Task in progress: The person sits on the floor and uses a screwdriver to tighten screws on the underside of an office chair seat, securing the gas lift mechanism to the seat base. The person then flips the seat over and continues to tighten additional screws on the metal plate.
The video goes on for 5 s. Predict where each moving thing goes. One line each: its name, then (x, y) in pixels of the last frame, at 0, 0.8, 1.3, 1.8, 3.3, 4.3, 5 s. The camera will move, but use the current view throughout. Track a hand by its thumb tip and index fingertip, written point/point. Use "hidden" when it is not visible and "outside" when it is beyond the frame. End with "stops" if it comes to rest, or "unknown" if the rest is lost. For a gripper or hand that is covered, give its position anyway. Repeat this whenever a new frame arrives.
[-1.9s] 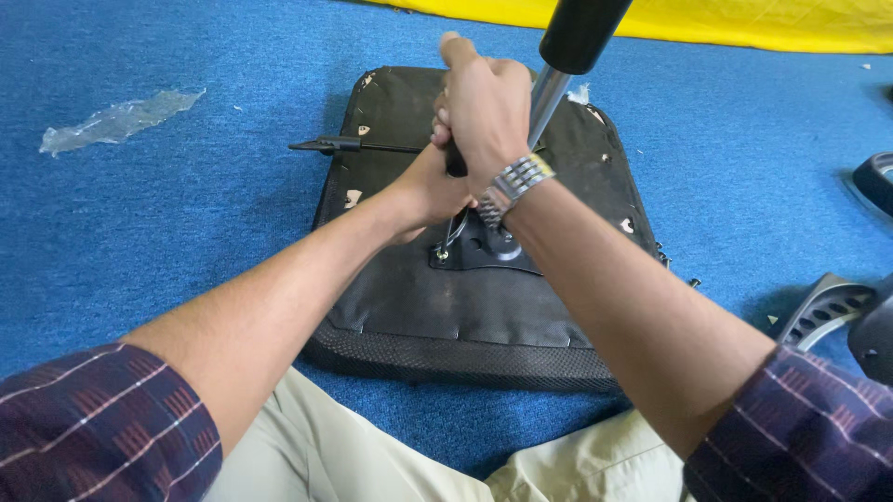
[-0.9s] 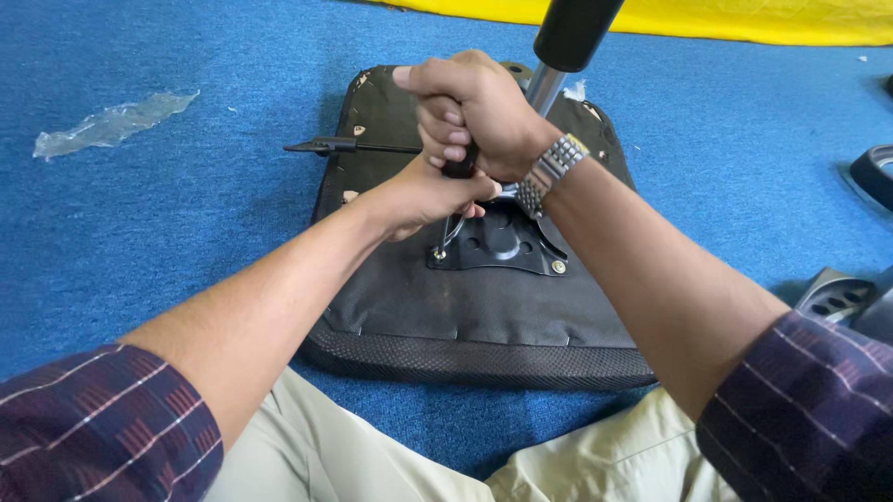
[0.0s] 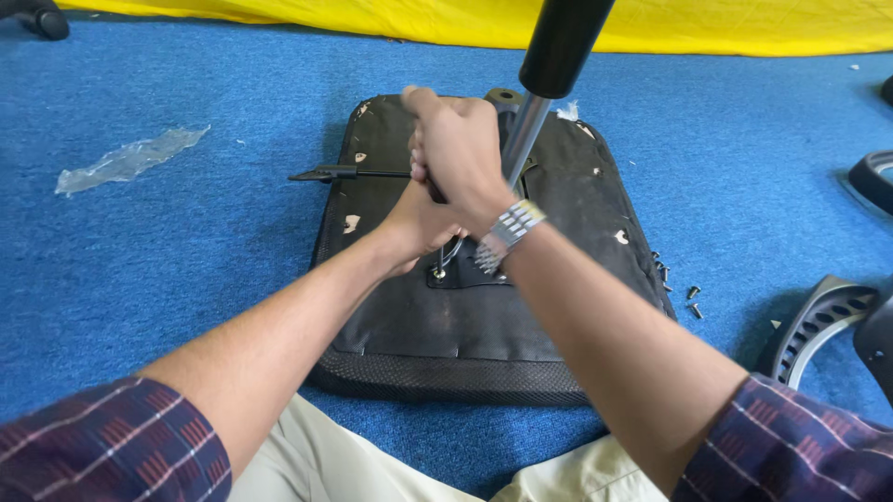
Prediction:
black-handled screwdriver: (438, 191) (448, 177) (439, 178) (440, 191) (445, 191) (452, 178) (448, 191)
left hand: (483, 214)/(473, 197) (488, 213)/(471, 216) (486, 195)/(471, 202) (487, 198)/(476, 201) (499, 191)/(481, 202) (493, 204)/(473, 204) (490, 218)/(475, 213)
right hand: (409, 85)/(427, 130) (401, 106)/(425, 158) (396, 95)/(417, 138) (408, 80)/(430, 133) (408, 95)/(438, 138) (400, 120)/(434, 157) (385, 116)/(439, 148)

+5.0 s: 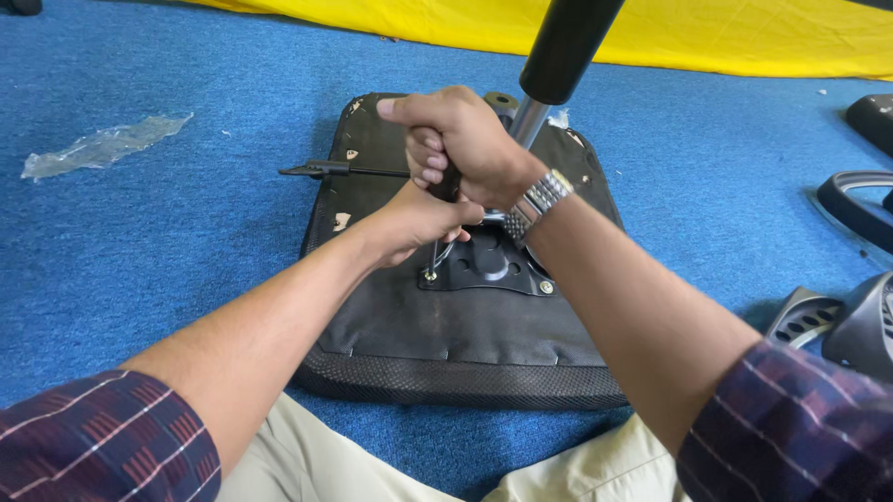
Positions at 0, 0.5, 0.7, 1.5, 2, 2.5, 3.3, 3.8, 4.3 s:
black-handled screwdriver: (445, 184) (447, 173) (433, 182) (443, 170) (440, 168) (434, 185) (434, 168) (426, 171) (439, 185)
left hand: (484, 214)/(469, 209) (485, 203)/(464, 198) (479, 204)/(463, 184) (483, 198)/(467, 200) (484, 189)/(467, 187) (484, 195)/(473, 190) (482, 197)/(460, 200) (466, 181)/(455, 204) (479, 189)/(452, 189)
right hand: (384, 102)/(439, 139) (385, 113)/(426, 153) (424, 67)/(432, 124) (391, 104)/(418, 138) (392, 94)/(418, 130) (421, 71)/(430, 124) (374, 100)/(395, 142) (386, 88)/(402, 118) (408, 74)/(432, 123)

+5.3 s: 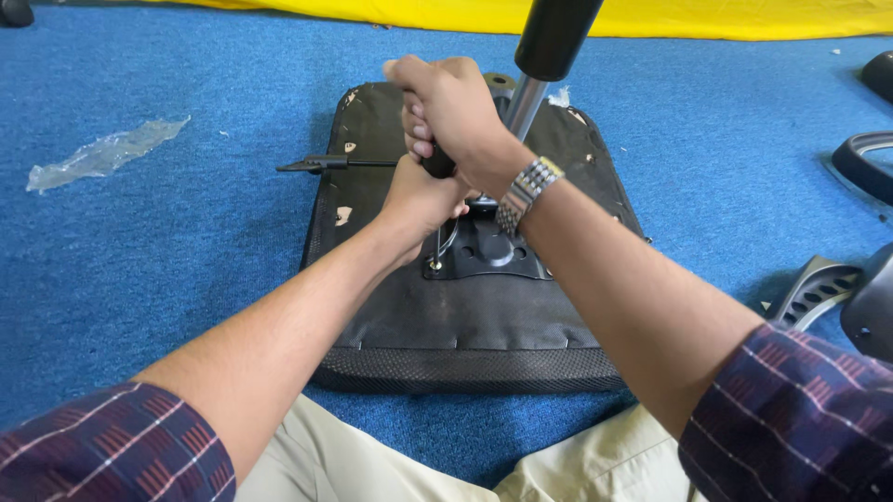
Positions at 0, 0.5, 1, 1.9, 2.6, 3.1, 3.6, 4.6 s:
black-handled screwdriver: (438, 163) (433, 155) (446, 170) (441, 241) (439, 167) (427, 168) (439, 181) (446, 150)
left hand: (484, 173)/(471, 186) (472, 177)/(458, 183) (485, 174)/(465, 185) (491, 186)/(482, 191) (481, 184)/(468, 185) (472, 179)/(458, 182) (495, 191)/(485, 192) (483, 173)/(471, 182)
right hand: (394, 67)/(428, 112) (363, 90)/(397, 132) (398, 83)/(441, 129) (435, 68)/(431, 119) (381, 73)/(430, 124) (387, 71)/(402, 109) (449, 67)/(440, 122) (420, 158)/(402, 119)

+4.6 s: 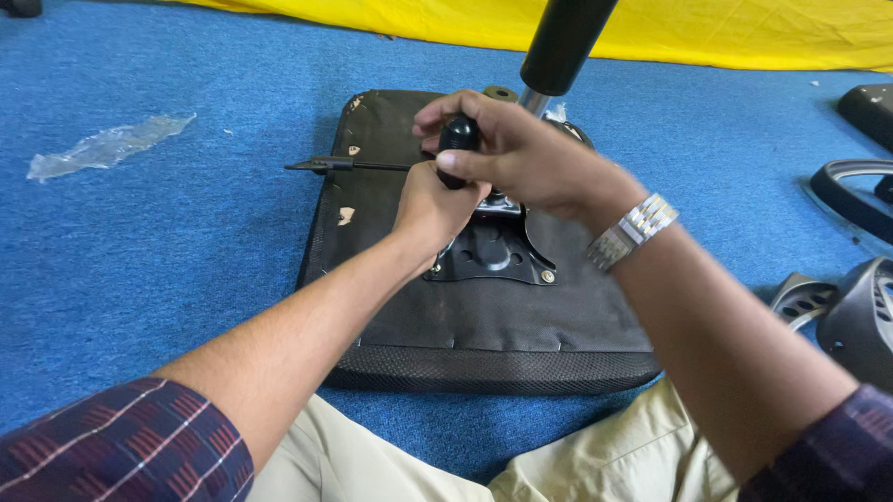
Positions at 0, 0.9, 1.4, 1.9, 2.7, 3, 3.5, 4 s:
black-handled screwdriver: (455, 156) (471, 170) (455, 182) (459, 196) (439, 203) (434, 190) (450, 189) (448, 171)
left hand: (488, 179)/(475, 188) (495, 214)/(496, 200) (473, 216)/(465, 205) (474, 220)/(474, 194) (467, 214)/(448, 206) (458, 214)/(446, 213) (466, 206)/(454, 198) (467, 205)/(453, 192)
right hand: (434, 162)/(416, 124) (466, 195)/(483, 176) (456, 209)/(445, 181) (431, 193)/(490, 190) (420, 180)/(460, 175) (437, 215)/(420, 186) (428, 178)/(497, 183) (445, 181)/(476, 165)

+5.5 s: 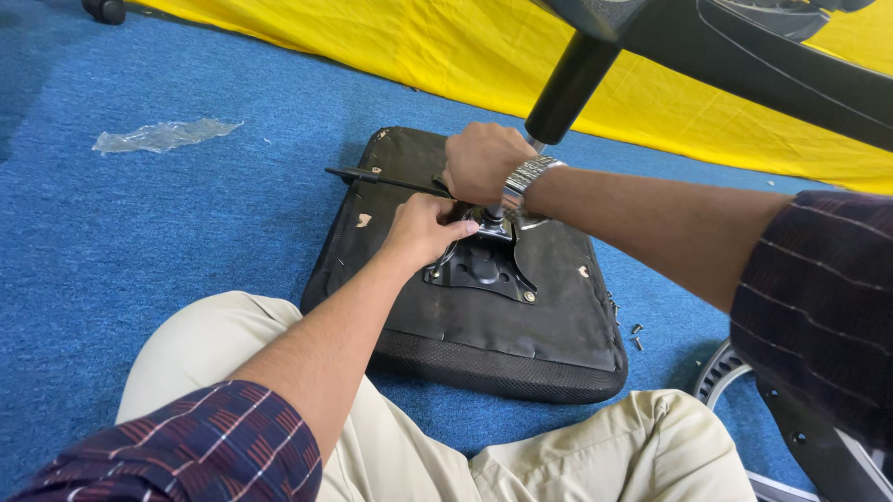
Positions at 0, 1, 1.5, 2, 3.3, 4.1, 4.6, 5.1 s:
left hand: (473, 230)/(447, 231) (469, 226)/(457, 220) (466, 226)/(453, 222) (473, 232)/(465, 221) (485, 228)/(468, 220) (477, 230)/(467, 215) (481, 228)/(465, 219) (480, 230)/(457, 230)
right hand: (456, 174)/(475, 175) (449, 160)/(465, 167) (437, 182)/(466, 181) (464, 179)/(498, 196) (470, 176)/(483, 174) (460, 162)/(483, 177) (443, 169)/(481, 185) (449, 183)/(473, 172)

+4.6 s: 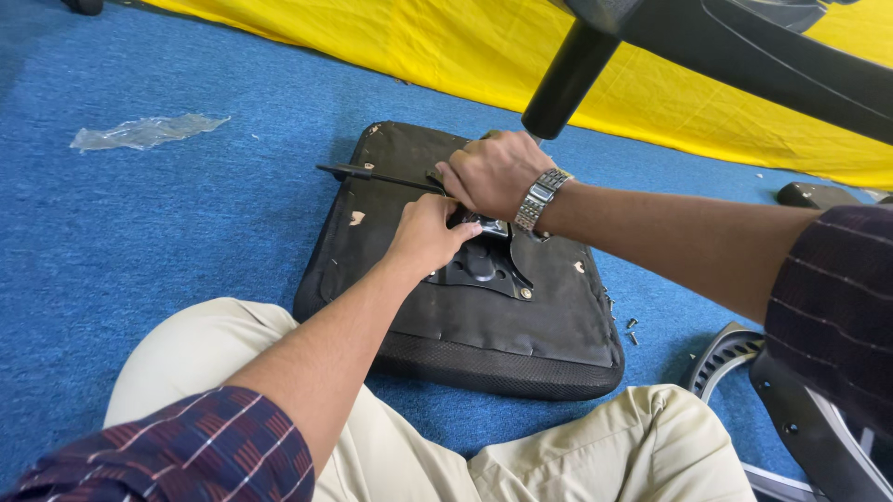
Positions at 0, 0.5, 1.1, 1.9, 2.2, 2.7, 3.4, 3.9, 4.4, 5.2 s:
black-handled screwdriver: (459, 215) (460, 213) (466, 210) (449, 212) (455, 204) (457, 206) (459, 208) (461, 196) (454, 193) (449, 179)
left hand: (481, 227)/(463, 218) (479, 229)/(456, 228) (473, 232)/(466, 216) (473, 224)/(458, 214) (474, 223)/(458, 214) (472, 222)/(458, 210) (473, 227)/(461, 216) (474, 232)/(465, 225) (466, 226)/(447, 226) (461, 219)/(445, 227)
right hand: (442, 166)/(481, 183) (448, 180)/(472, 170) (460, 165)/(489, 166) (442, 189)/(463, 185) (456, 193)/(467, 173) (455, 163)/(481, 176) (441, 183)/(488, 173) (456, 196)/(464, 163) (450, 175)/(447, 149) (434, 179)/(462, 144)

